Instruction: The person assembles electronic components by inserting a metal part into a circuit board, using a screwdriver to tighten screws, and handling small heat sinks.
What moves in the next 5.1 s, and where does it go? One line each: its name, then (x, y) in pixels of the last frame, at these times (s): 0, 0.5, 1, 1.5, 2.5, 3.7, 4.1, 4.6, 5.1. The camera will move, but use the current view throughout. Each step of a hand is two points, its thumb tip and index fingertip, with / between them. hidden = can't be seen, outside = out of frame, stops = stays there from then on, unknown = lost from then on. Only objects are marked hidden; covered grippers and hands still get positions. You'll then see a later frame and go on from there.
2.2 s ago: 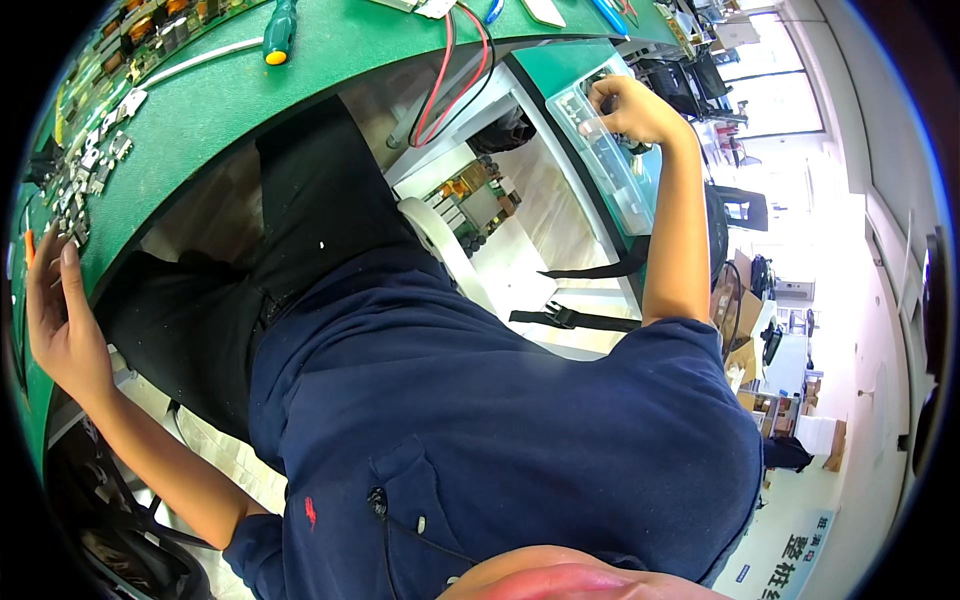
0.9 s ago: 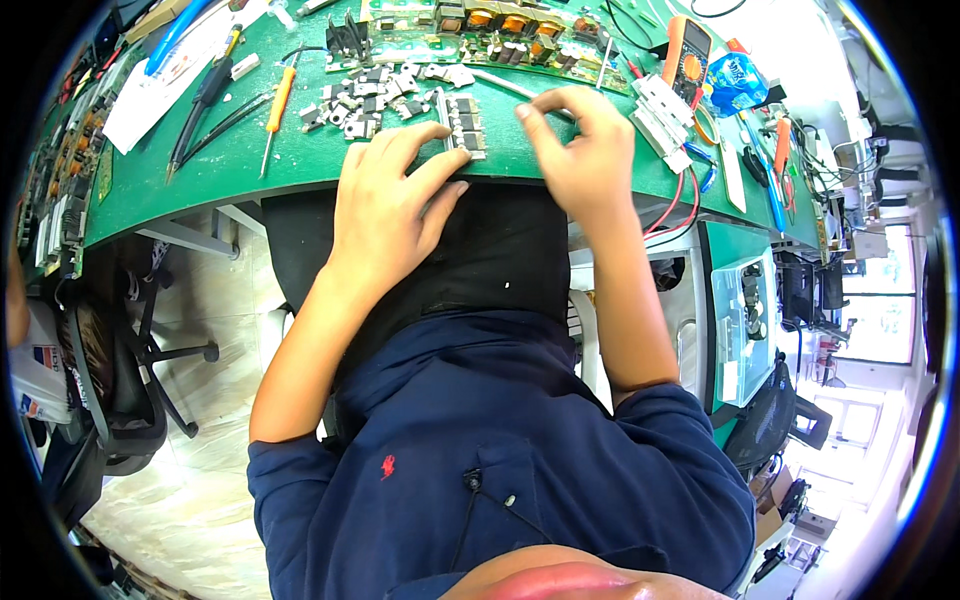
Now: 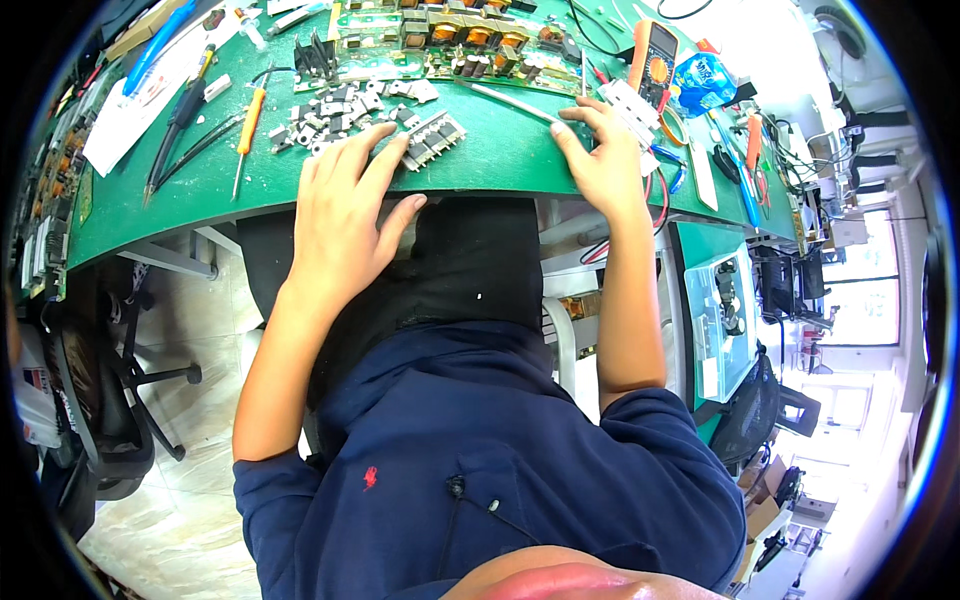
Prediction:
metal heat sink with a row of black transistors: (429, 139) (432, 140) (444, 143) (439, 147) (443, 148) stops
long green-handled screwdriver: (585, 96) (585, 96) (601, 88) (684, 93) (520, 52) (488, 50) (488, 50) (504, 37) (477, 71)
left hand: (406, 195)/(406, 135) (408, 200)/(421, 146) (414, 206)/(431, 140) (412, 178)/(400, 139) (416, 179)/(412, 162) (422, 188)/(431, 153) (420, 191)/(430, 153) (418, 193)/(422, 158) (413, 164)/(410, 135)
right hand: (559, 127)/(564, 113) (539, 132)/(545, 111) (621, 123)/(613, 109) (806, 116)/(782, 95) outside unknown

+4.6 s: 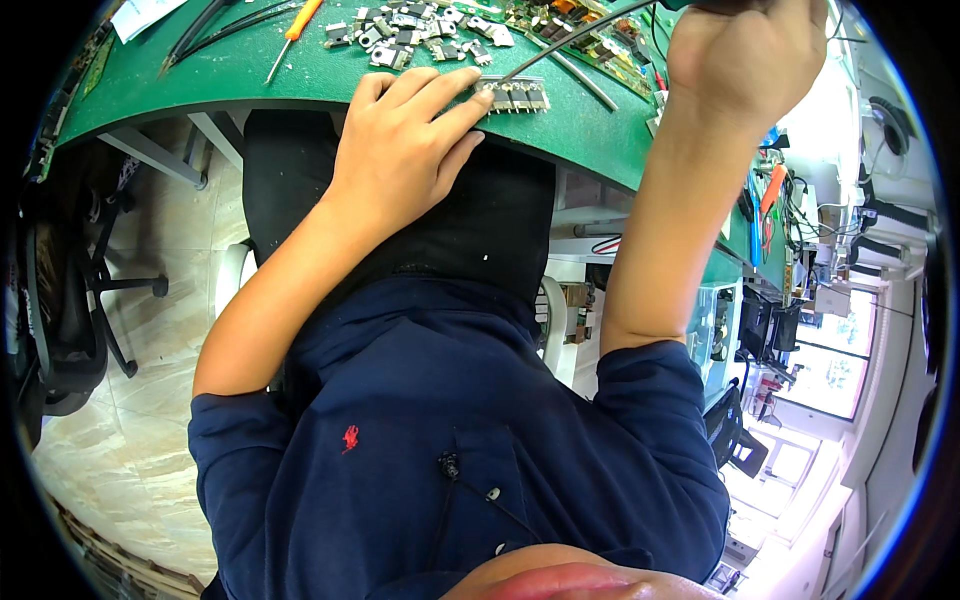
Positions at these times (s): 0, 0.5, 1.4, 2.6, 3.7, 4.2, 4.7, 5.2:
metal heat sink with a row of black transistors: (513, 96) (514, 89) (511, 85) (526, 93) (529, 92) (561, 102) stops
long green-handled screwdriver: (630, 11) (610, 27) (580, 40) (648, 26) (640, 29) (614, 17) (572, 16) (556, 25)
left hand: (466, 132)/(484, 97) (471, 101)/(478, 71) (474, 71)/(477, 62) (486, 66)/(487, 64) (486, 64)/(489, 66) (527, 31)/(546, 27) (543, 39)/(546, 21) (539, 43)/(539, 21)

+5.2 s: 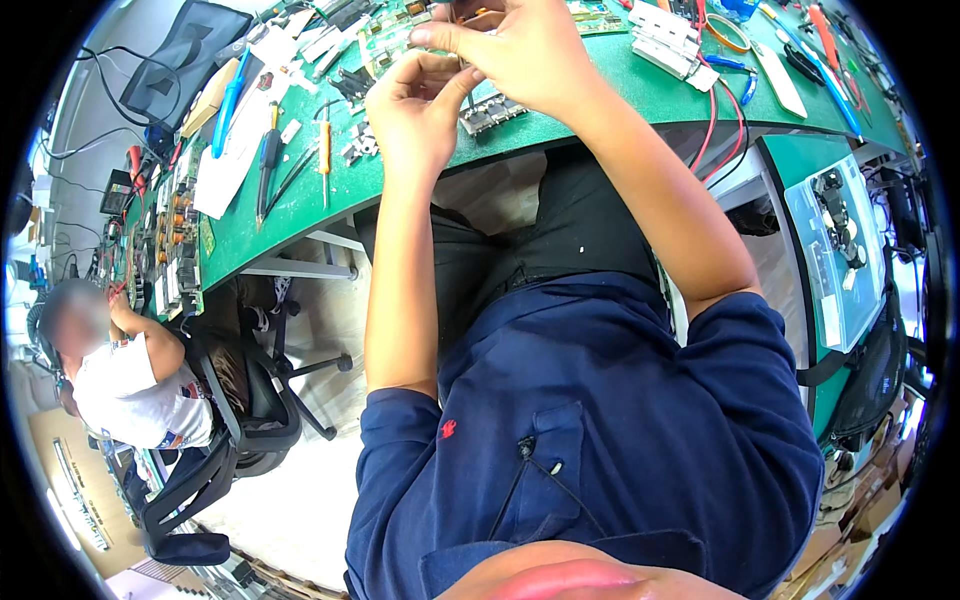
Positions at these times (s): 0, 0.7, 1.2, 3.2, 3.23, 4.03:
metal heat sink with a row of black transistors: (492, 114) (492, 114) (492, 114) (470, 111) (469, 111) (462, 116)
long green-handled screwdriver: (458, 54) (455, 58) (460, 69) outside outside (500, 0)
left hand: (470, 69)/(459, 53) (473, 76)/(465, 65) (450, 86)/(439, 60) (477, 116)/(456, 100) stops
right hand: (429, 21)/outside (428, 32)/(439, 18) (422, 8)/(423, 33) outside/(537, 6) outside/(531, 6) outside/(490, 10)

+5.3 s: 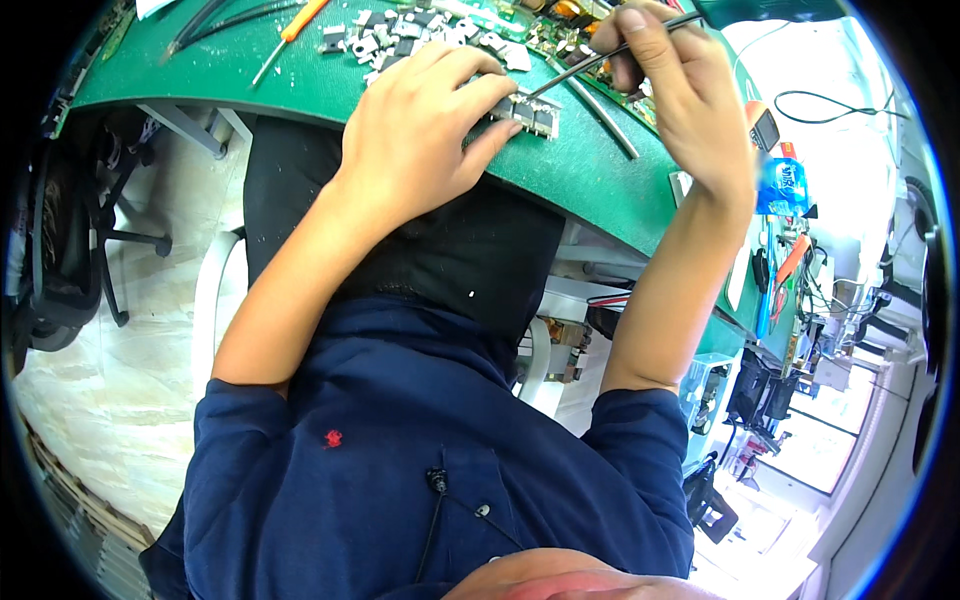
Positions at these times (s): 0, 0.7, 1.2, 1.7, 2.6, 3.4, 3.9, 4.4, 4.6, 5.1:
metal heat sink with a row of black transistors: (523, 115) (535, 112) (525, 112) (523, 107) (524, 102) (521, 115) (523, 115) (521, 110) (544, 116) (544, 116)
long green-handled screwdriver: (675, 24) (672, 23) (691, 48) (658, 31) (670, 23) (662, 25) (678, 38) (670, 42) (636, 56) (625, 66)
left hand: (503, 117)/(509, 81) (799, 32)/outside (490, 88)/(505, 71) (472, 92)/(493, 89) (499, 85)/(510, 82) (484, 86)/(515, 81) (493, 84)/(513, 82) (482, 72)/(508, 71) (509, 59)/(537, 48) (606, 60)/(620, 37)
right hand: (615, 5)/(598, 48) (746, 14)/outside unknown

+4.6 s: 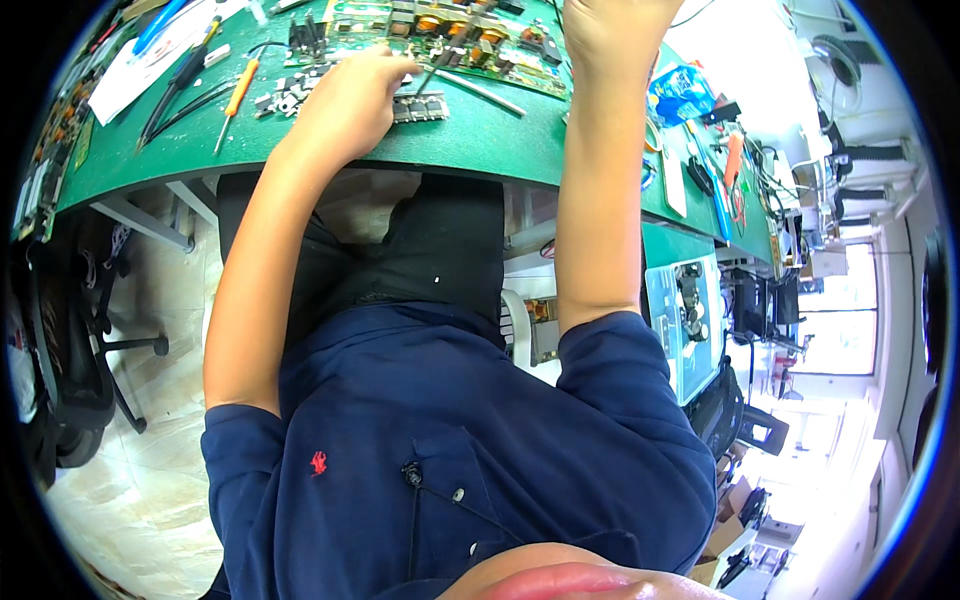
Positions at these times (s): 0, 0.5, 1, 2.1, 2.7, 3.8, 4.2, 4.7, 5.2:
long green-handled screwdriver: (462, 36) (471, 47) hidden (440, 48) (431, 41) (601, 84) (575, 99) (583, 103) (488, 69)
left hand: (394, 78)/(413, 62) (459, 49)/(463, 28) (438, 47)/(439, 31) (427, 63)/(423, 49) (432, 74)/(416, 61) (414, 61)/(402, 55) outside (396, 124)/(411, 98) (396, 133)/(413, 111)
right hand: outside outside outside (452, 8)/outside (438, 14)/(443, 5) (584, 63)/(582, 50) (561, 67)/(557, 61) (578, 67)/(559, 46) outside/(527, 30)

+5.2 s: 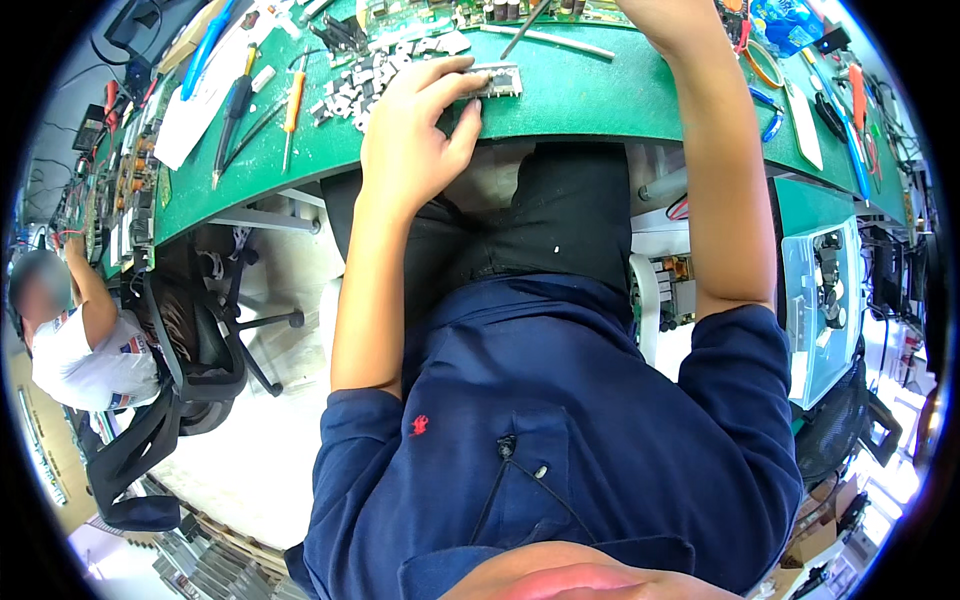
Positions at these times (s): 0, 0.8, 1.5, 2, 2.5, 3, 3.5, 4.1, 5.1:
long green-handled screwdriver: (535, 13) (509, 43) (515, 14) (510, 6) outside outside outside outside outside
left hand: (469, 103)/(480, 75) (470, 98)/(483, 73) (467, 98)/(482, 73) (473, 98)/(480, 79) (478, 99)/(479, 80) (505, 41)/(504, 21) (512, 23)/(511, 13) (502, 38)/(495, 24) (513, 38)/(503, 26)

